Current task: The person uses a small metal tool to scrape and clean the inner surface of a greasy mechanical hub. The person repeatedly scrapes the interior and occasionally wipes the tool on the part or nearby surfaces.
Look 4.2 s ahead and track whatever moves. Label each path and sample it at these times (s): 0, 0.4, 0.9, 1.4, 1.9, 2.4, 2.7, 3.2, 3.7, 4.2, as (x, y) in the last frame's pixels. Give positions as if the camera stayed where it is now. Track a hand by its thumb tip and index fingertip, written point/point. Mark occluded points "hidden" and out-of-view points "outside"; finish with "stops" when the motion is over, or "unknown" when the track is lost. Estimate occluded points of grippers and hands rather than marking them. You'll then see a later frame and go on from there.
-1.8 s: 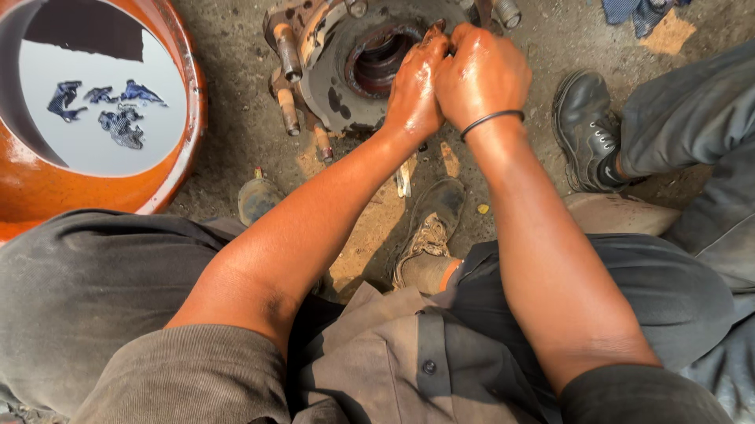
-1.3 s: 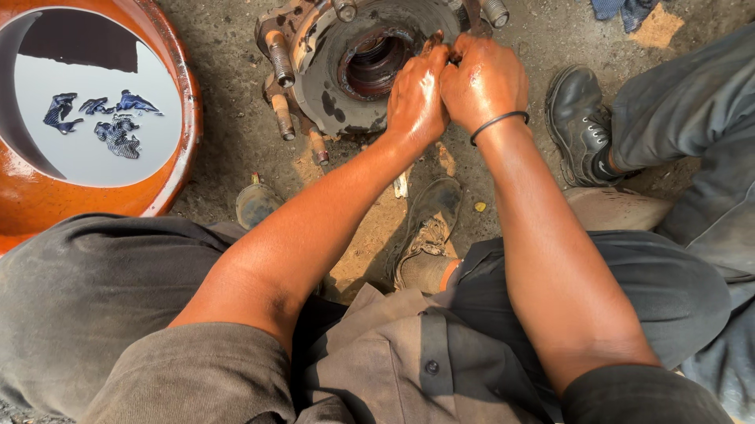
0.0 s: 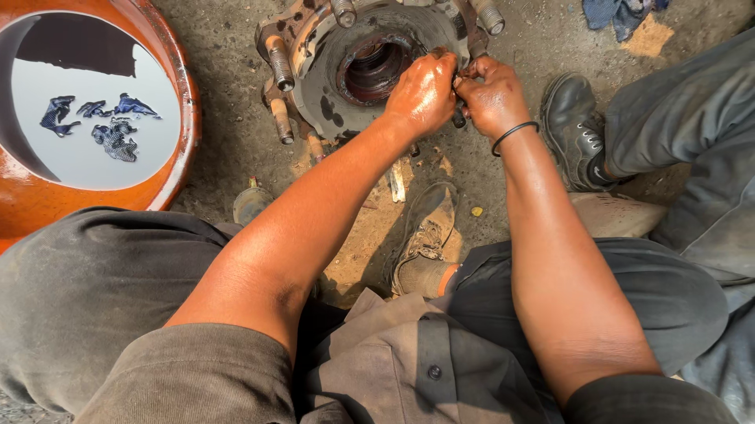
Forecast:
left hand: (444, 91)/(446, 69) (435, 96)/(439, 65) (438, 102)/(440, 83) (437, 95)/(438, 76) (447, 101)/(445, 86) (443, 90)/(448, 68) (446, 87)/(449, 63) (456, 80)/(450, 67) (457, 74)/(455, 61) (454, 87)/(453, 62)
right hand: (458, 77)/(466, 81) (446, 75)/(452, 71) (445, 86)/(453, 84) (443, 80)/(451, 76) (454, 97)/(461, 97) (455, 77)/(464, 73) (458, 69)/(463, 60) (460, 74)/(462, 63) (464, 68)/(462, 54) (458, 64)/(462, 63)

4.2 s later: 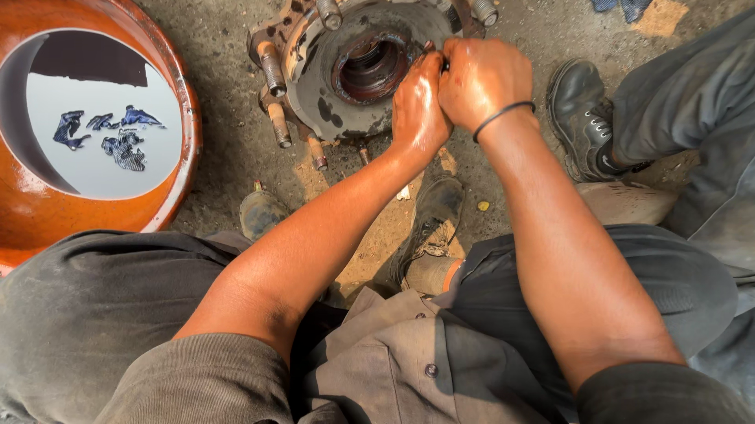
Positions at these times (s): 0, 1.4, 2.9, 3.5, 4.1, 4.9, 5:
small metal scraping tool: (445, 65) (448, 66) (435, 66) (433, 60) (435, 58) (432, 83) (443, 75)
left hand: (442, 88)/(439, 64) (442, 91)/(446, 61) (435, 90)/(427, 53) (431, 85)/(427, 52) (427, 93)/(425, 55) (421, 107)/(414, 74) (414, 97)/(406, 64)
right hand: (444, 65)/(448, 64) (451, 74)/(453, 68) (441, 66)/(443, 55) (436, 70)/(438, 56) (434, 72)/(437, 54) (430, 89)/(431, 77) (449, 80)/(451, 68)

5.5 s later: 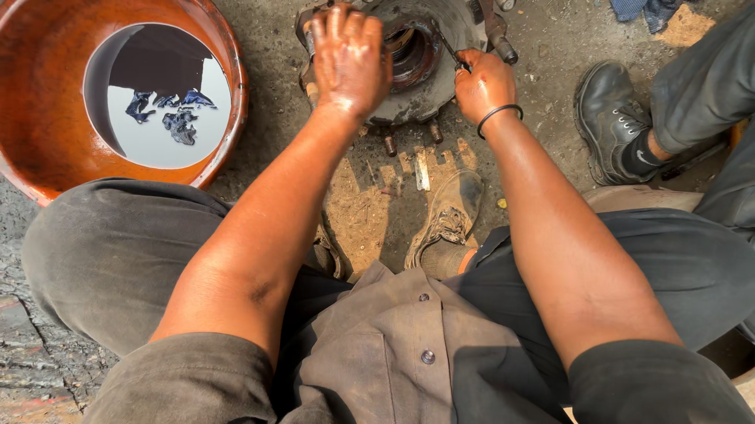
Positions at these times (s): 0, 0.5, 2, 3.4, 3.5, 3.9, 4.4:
small metal scraping tool: (455, 57) (443, 63) (439, 59) (393, 40) (422, 39) (417, 12) (405, 12)
left hand: (380, 51)/(367, 28) (343, 47)/(324, 21) (340, 38)/(324, 16) (337, 38)/(322, 18) (337, 37)/(323, 18) stops
right hand: (459, 73)/(460, 57) (445, 71)/(447, 57) (439, 73)/(441, 65) (404, 66)/(405, 53) (427, 58)/(433, 35) (441, 25)/outside (420, 23)/(420, 3)

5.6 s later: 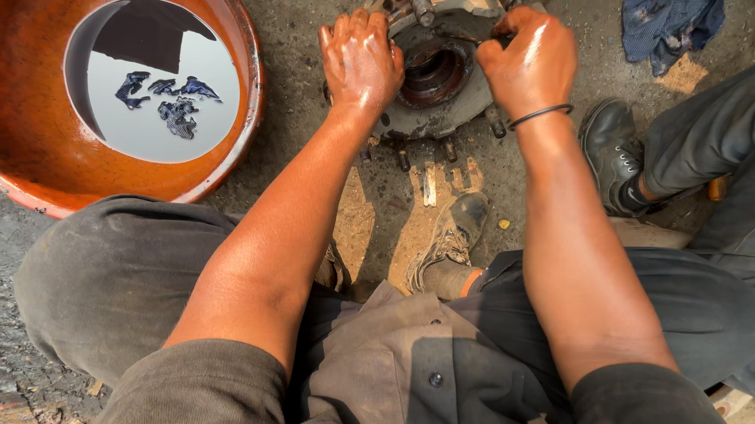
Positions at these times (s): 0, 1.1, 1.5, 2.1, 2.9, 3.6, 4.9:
small metal scraping tool: (477, 39) (482, 30) (480, 22) (474, 24) (492, 24) (466, 38) (475, 57)
left hand: (386, 42)/(377, 26) (386, 43)/(378, 27) (385, 39)/(378, 15) (386, 39)/(379, 18) (386, 39)/(380, 17) (409, 53)/(396, 21) (473, 82)/(458, 41)
right hand: (500, 39)/(506, 14) (501, 39)/(511, 33) (498, 43)/(501, 27) (488, 43)/(492, 23) (486, 37)/(497, 22) (487, 44)/(493, 22) (468, 66)/(472, 50)

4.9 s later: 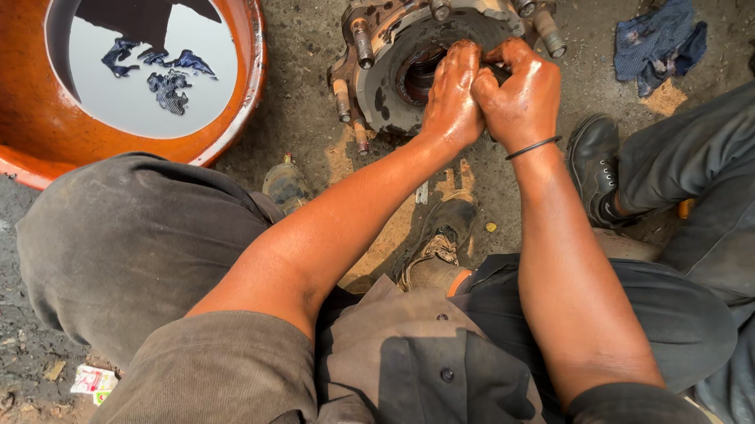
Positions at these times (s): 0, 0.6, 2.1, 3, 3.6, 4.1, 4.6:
small metal scraping tool: (492, 65) (493, 60) (479, 22) (476, 26) (483, 17) stops
left hand: (485, 90)/(476, 48) (494, 91)/(477, 42) (391, 20)/outside (389, 30)/outside stops
right hand: (486, 72)/(492, 57) (491, 67)/(495, 51) outside outside outside/(514, 8) outside/(507, 7) outside/(505, 6)

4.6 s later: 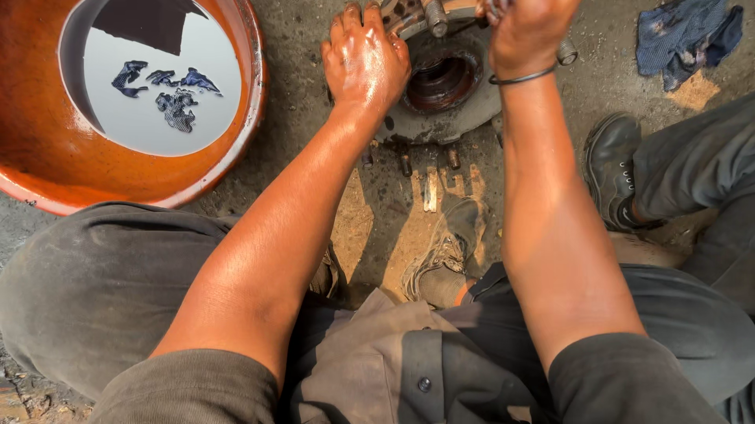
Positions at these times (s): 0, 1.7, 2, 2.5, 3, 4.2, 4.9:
small metal scraping tool: (481, 22) (466, 18) (469, 18) (471, 21) (474, 15) (488, 28) (473, 47)
right hand: outside/(504, 12) outside/(486, 10) outside/(485, 5) outside/(492, 18) outside/(518, 5) outside/(516, 4) outside/(495, 8)

